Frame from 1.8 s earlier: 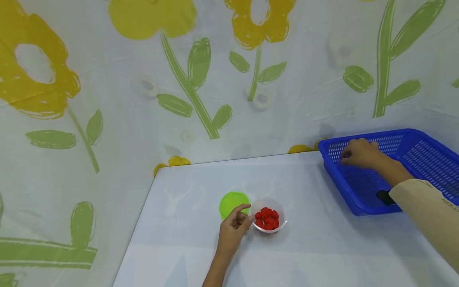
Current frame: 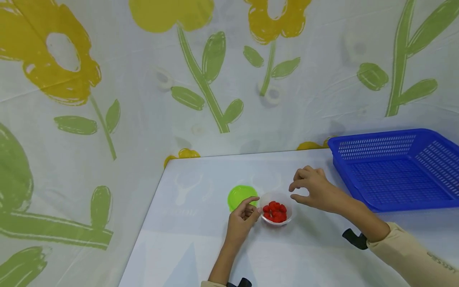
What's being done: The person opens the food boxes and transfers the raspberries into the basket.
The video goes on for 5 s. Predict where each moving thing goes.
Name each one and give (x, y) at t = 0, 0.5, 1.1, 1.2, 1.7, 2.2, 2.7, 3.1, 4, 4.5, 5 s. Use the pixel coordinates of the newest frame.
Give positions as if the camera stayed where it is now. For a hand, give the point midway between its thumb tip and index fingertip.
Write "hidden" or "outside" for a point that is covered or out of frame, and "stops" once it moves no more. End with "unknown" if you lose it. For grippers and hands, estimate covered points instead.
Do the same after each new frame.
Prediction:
red raspberry: hidden hidden hidden hidden hidden (281, 202) (293, 186) (310, 174) (351, 153) (357, 148) (358, 152)
right hand: (291, 197) (284, 210) (280, 217) (279, 218) (279, 219) (282, 207) (295, 190) (313, 179) (352, 156) (359, 151) (360, 153)

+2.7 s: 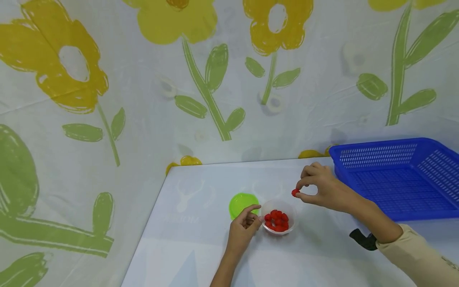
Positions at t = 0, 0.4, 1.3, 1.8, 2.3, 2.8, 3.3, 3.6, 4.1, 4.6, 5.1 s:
red raspberry: (295, 192) (311, 181) (352, 160) (358, 156) (359, 159) (355, 166) (354, 172) (354, 175) stops
right hand: (297, 198) (314, 186) (353, 163) (360, 158) (362, 161) (356, 168) (355, 174) (354, 176) (350, 162) (332, 167) (307, 183)

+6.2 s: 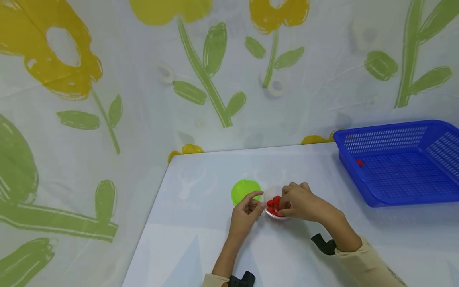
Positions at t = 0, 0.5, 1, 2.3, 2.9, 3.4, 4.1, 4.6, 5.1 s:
red raspberry: hidden hidden (281, 199) (299, 175) (344, 156) (364, 133) (374, 131) (367, 146) (367, 150)
right hand: (280, 216) (279, 216) (281, 203) (305, 180) (349, 161) (371, 134) (376, 132) (370, 146) unknown

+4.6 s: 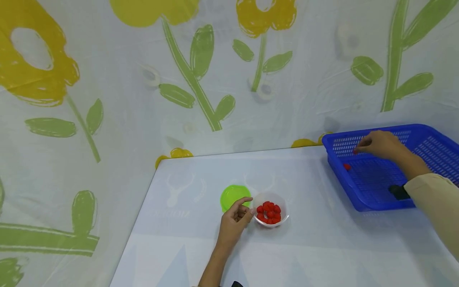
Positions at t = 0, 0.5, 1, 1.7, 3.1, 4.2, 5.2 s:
red raspberry: hidden hidden hidden hidden hidden (272, 205) (284, 189)

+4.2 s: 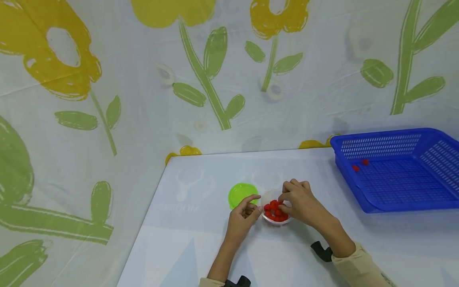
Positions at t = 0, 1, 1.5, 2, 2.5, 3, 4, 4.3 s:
red raspberry: (280, 203) (292, 187) (318, 177) (343, 170) (363, 166) (373, 166) (376, 151) (371, 149)
right hand: (278, 209) (296, 192) (323, 183) (350, 177) (368, 172) (376, 170) (381, 154) (375, 153)

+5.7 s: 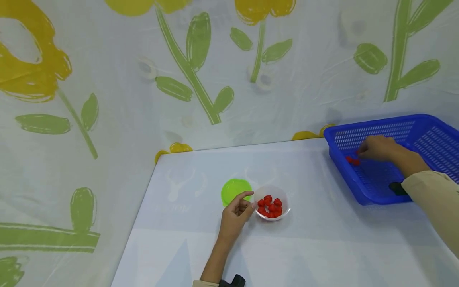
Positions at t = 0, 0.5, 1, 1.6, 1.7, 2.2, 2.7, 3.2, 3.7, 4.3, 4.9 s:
red raspberry: hidden hidden hidden hidden hidden hidden hidden (264, 200) (264, 198) (287, 185) (321, 170)

